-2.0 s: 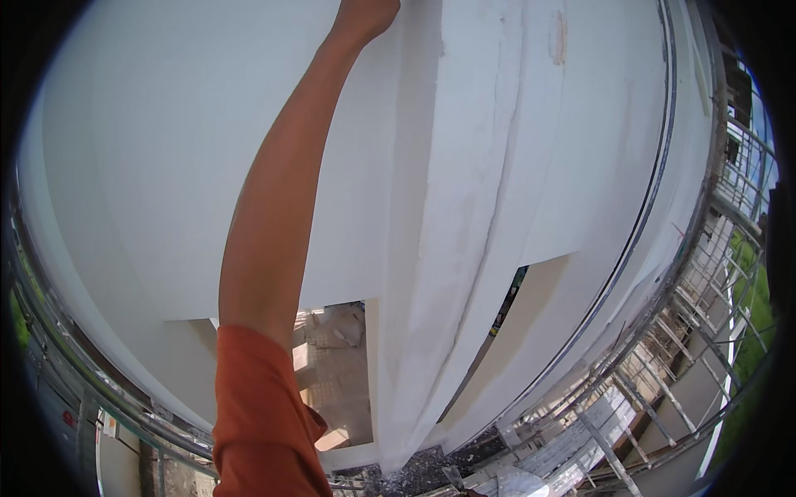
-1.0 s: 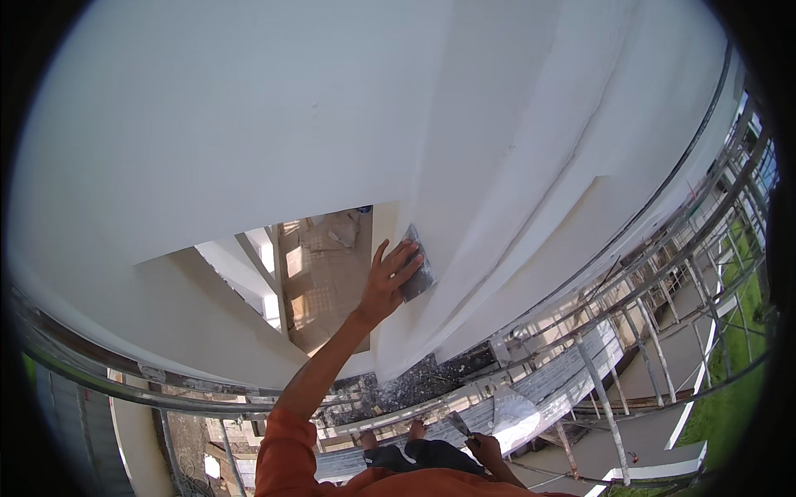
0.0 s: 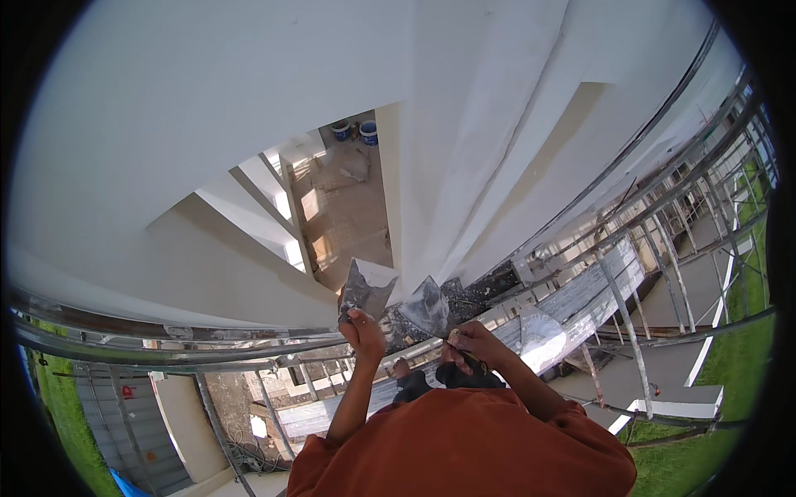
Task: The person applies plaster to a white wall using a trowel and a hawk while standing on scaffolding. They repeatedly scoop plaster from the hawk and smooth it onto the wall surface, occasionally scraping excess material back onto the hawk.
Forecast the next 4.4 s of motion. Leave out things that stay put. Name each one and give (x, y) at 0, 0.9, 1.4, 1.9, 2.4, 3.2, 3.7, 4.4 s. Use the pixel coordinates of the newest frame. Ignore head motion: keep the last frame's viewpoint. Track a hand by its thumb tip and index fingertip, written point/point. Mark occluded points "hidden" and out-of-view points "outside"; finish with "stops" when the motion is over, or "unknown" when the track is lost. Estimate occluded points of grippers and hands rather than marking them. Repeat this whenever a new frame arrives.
flat rectangular metal scraper: (367, 290) hidden hidden hidden (440, 130) (406, 273) (394, 295) hidden
putty knife with black handle: (430, 314) (497, 316) (520, 308) (502, 303) (489, 309) (486, 309) (418, 312) (492, 315)
right hand: (451, 336)/(448, 351) (494, 355)/(496, 347) (520, 339)/(515, 334) (501, 334)/(503, 330) (492, 335)/(491, 337) (490, 335)/(488, 339) (438, 335)/(439, 345) (492, 345)/(485, 341)

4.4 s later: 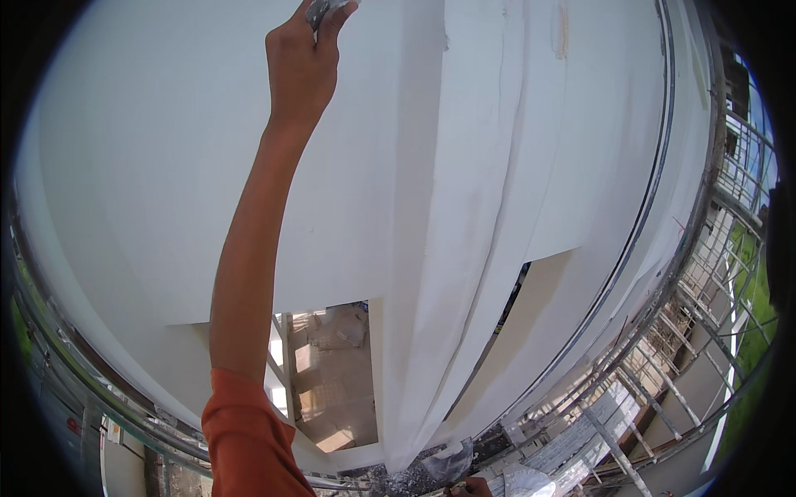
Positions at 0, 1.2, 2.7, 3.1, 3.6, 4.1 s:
flat rectangular metal scraper: (328, 10) (394, 237) (314, 448) (321, 462) (297, 453) (285, 461)
putty knife with black handle: (449, 466) (428, 465) (372, 470) (346, 475) outside (366, 483)
left hand: (333, 21)/(331, 9) (370, 259)/(401, 223) (297, 463)/(306, 470) (312, 474)/(321, 461) (271, 460)/(282, 448) (285, 463)/(289, 461)
right hand: (449, 490)/(443, 487) (434, 485)/(434, 490) (379, 491)/outside (364, 496)/outside outside outside

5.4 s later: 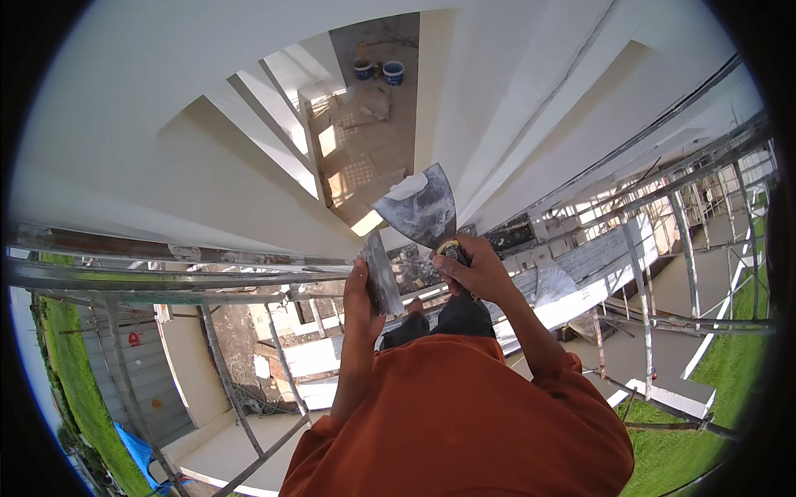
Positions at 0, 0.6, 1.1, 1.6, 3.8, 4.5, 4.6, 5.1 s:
flat rectangular metal scraper: (381, 276) (391, 261) (407, 255) (444, 282) hidden hidden hidden hidden
putty knife with black handle: (424, 215) (435, 242) (427, 242) (434, 227) (431, 192) (437, 194) stops
left hand: (362, 256)/(381, 259) (368, 255)/(375, 245) (379, 246)/(396, 239) (426, 256)/(438, 254) (412, 225)/(418, 243) (419, 225)/(423, 254) stops
right hand: (436, 257)/(437, 260) (465, 247)/(464, 230) (435, 279)/(442, 287) (433, 263)/(424, 260) unknown

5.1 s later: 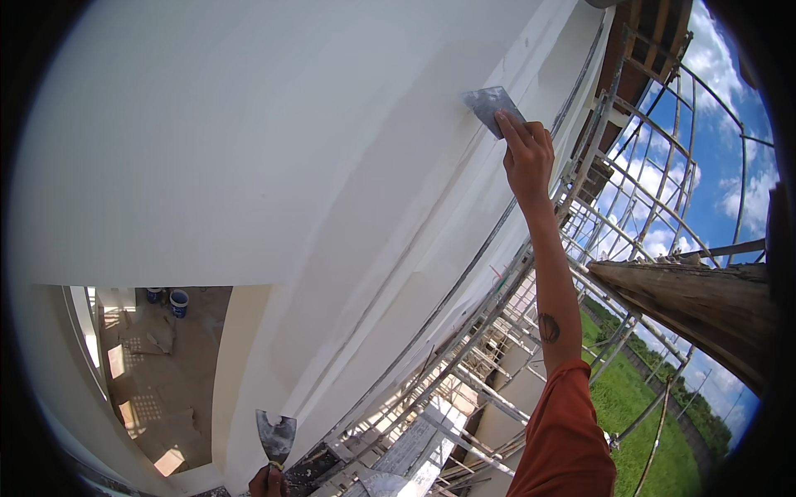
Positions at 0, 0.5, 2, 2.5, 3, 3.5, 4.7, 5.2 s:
flat rectangular metal scraper: (495, 111) (494, 137) (454, 172) (446, 202) (415, 397) (429, 233) (404, 294) (378, 399)
putty knife with black handle: (276, 442) (290, 441) (314, 413) (327, 412) (351, 403) (325, 420) (316, 412) (349, 425)
left hand: (272, 468)/(282, 486) (284, 472)/(292, 487) (302, 448)/(318, 458) (318, 447)/(329, 459) (338, 441)/(349, 450) (317, 454)/(330, 458) (312, 446)/(325, 450) (333, 458)/(340, 464)
right hand: (514, 139)/(502, 115) (518, 164)/(504, 139) (476, 200)/(461, 176) (473, 224)/(454, 206) (407, 400)/(405, 389) (441, 256)/(432, 238) (423, 312)/(405, 298) (396, 410)/(377, 401)

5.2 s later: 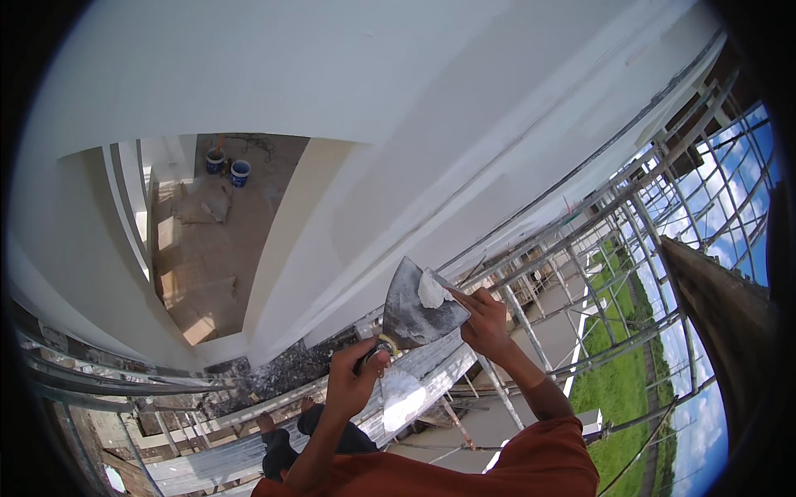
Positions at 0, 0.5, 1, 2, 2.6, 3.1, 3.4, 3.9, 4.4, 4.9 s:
flat rectangular metal scraper: (450, 291) (482, 177) (459, 202) (443, 262) (411, 245) (398, 276) (359, 337) (371, 268) (367, 321) (413, 483)
putty knife with black handle: (413, 313) (325, 313) (323, 306) (340, 335) (312, 345) (321, 344) (337, 350) (290, 356) (316, 344) (340, 363)
left hand: (384, 349)/(388, 357) (316, 349)/(325, 355) (313, 344)/(326, 350) (325, 364)/(330, 370) (299, 369)/(307, 380) (311, 369)/(316, 373) (322, 376)/(327, 386) (283, 380)/(288, 384) (307, 371)/(313, 378) (331, 379)/(327, 390)
right hand: (463, 309)/(450, 292) (496, 205)/(480, 184) (470, 230)/(456, 208) (446, 286)/(442, 268) (416, 266)/(407, 251) (408, 294)/(400, 280) (369, 356)/(354, 340) (373, 283)/(369, 274) (373, 343)/(375, 330) (415, 478)/(416, 476)

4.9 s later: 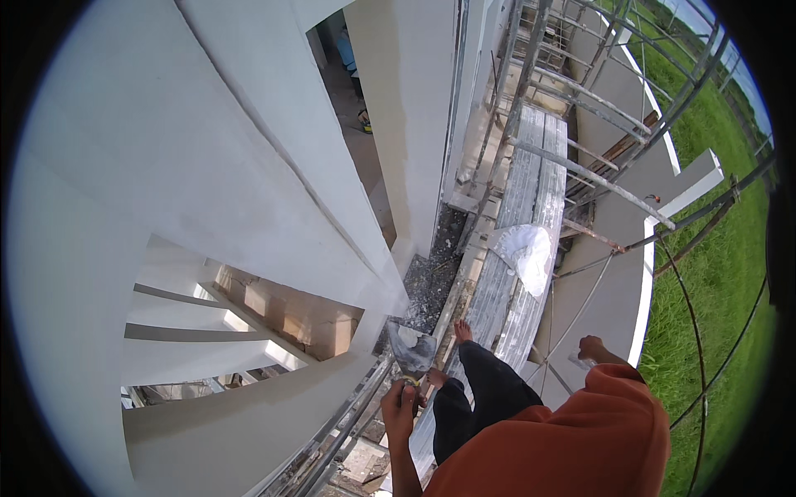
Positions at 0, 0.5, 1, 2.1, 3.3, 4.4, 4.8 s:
flat rectangular metal scraper: (582, 362) (573, 406) (568, 351) (589, 141) (569, 101) (568, 94) (566, 92)
putty knife with black handle: (412, 355) (431, 289) (468, 236) (463, 204) (450, 217) (462, 187) (467, 187)
left hand: (410, 385)/(418, 390) (437, 306)/(432, 322) (475, 252)/(473, 269) (471, 218)/(473, 231) (472, 229)/(478, 234) (478, 199)/(479, 204) (482, 200)/(485, 207)
right hand: (581, 356)/(582, 351) (575, 404)/(576, 402) (577, 354)/(576, 353) (592, 145)/(589, 134) (572, 103)/(574, 105) stops

